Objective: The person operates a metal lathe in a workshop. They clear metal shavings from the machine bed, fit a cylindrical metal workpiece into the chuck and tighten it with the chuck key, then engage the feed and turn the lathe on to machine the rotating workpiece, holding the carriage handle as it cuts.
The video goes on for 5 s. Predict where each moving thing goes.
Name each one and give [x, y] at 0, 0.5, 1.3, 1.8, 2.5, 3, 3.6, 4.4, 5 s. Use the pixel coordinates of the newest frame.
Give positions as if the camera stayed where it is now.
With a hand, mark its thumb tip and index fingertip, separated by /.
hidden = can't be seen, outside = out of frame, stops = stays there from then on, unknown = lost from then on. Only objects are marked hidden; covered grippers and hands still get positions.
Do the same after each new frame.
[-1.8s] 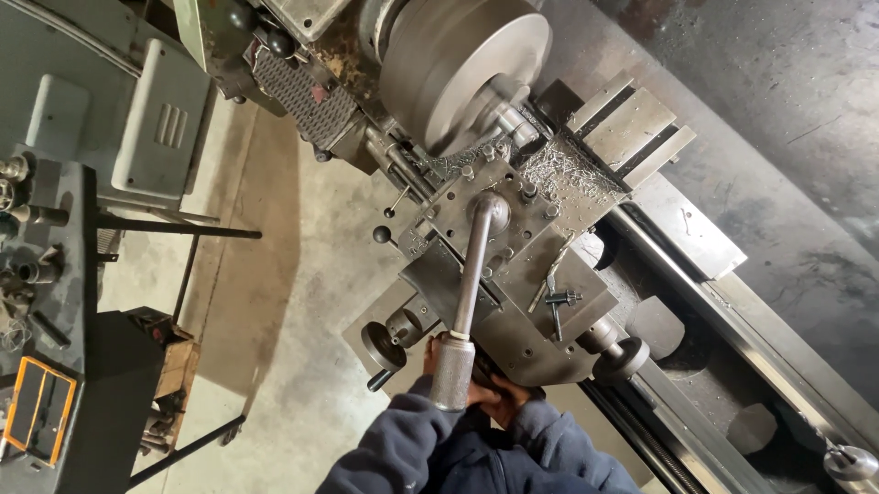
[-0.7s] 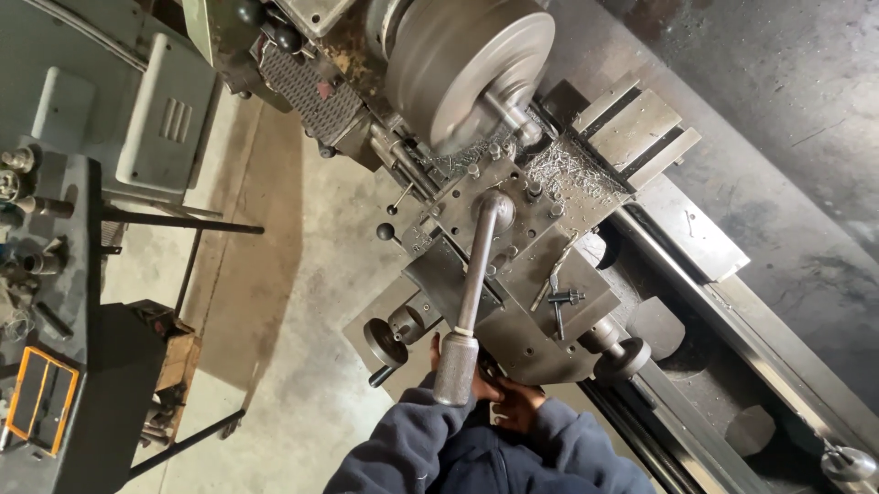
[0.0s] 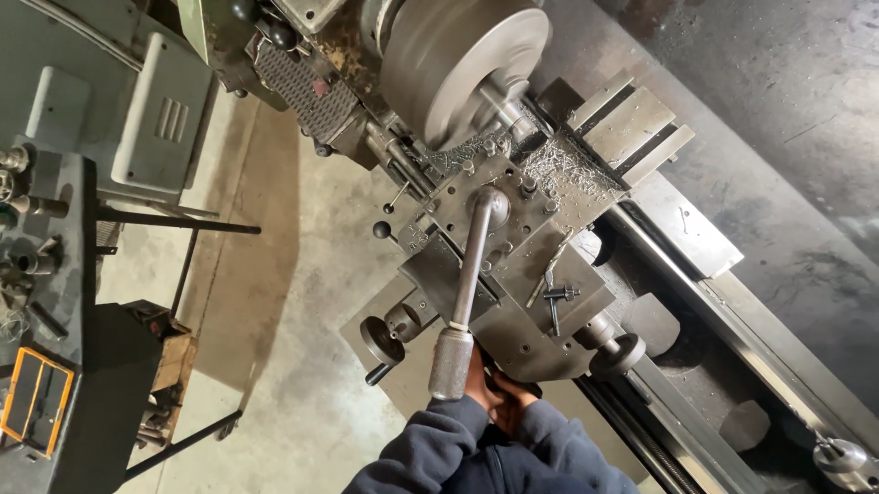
left hand: [500, 396]/[466, 336] [490, 392]/[462, 341] [452, 384]/[425, 328] [505, 393]/[476, 336] [493, 396]/[477, 359] [496, 397]/[478, 356] [506, 400]/[477, 349] [490, 393]/[460, 337] [398, 394]/[373, 334]

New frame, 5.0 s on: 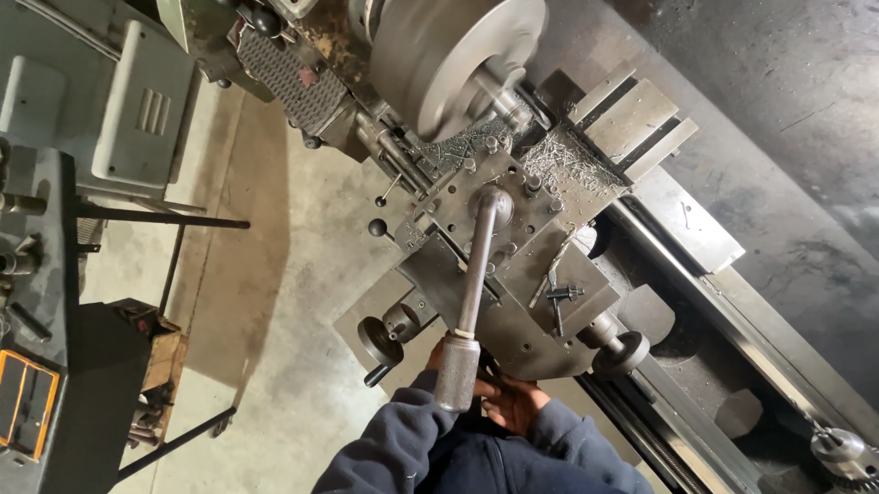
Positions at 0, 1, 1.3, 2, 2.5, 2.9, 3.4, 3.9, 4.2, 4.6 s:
left hand: [395, 386]/[368, 326] [384, 401]/[355, 336] [372, 392]/[344, 327] [510, 386]/[472, 323] [508, 393]/[475, 338] [499, 394]/[473, 356] [497, 396]/[475, 358] [499, 399]/[486, 362] [501, 396]/[484, 352] [508, 390]/[473, 337]

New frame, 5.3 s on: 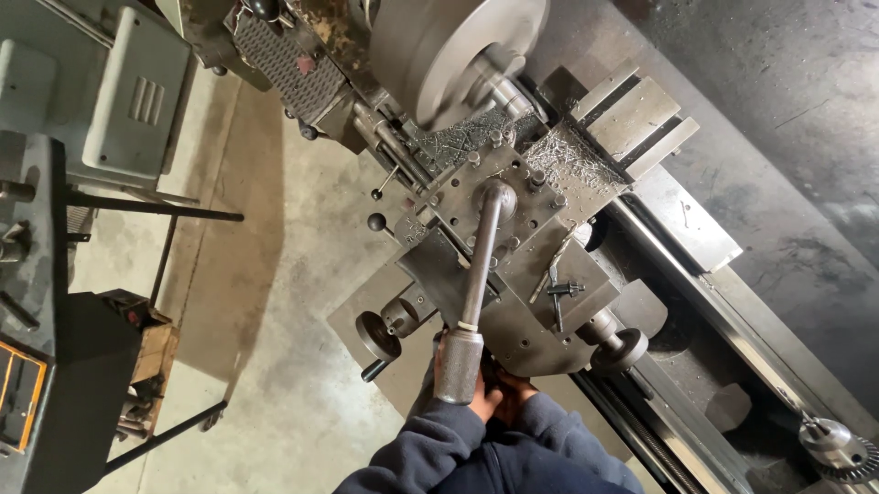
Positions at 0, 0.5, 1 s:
left hand: [499, 395]/[463, 345] [477, 362]/[432, 307] [467, 356]/[430, 303]

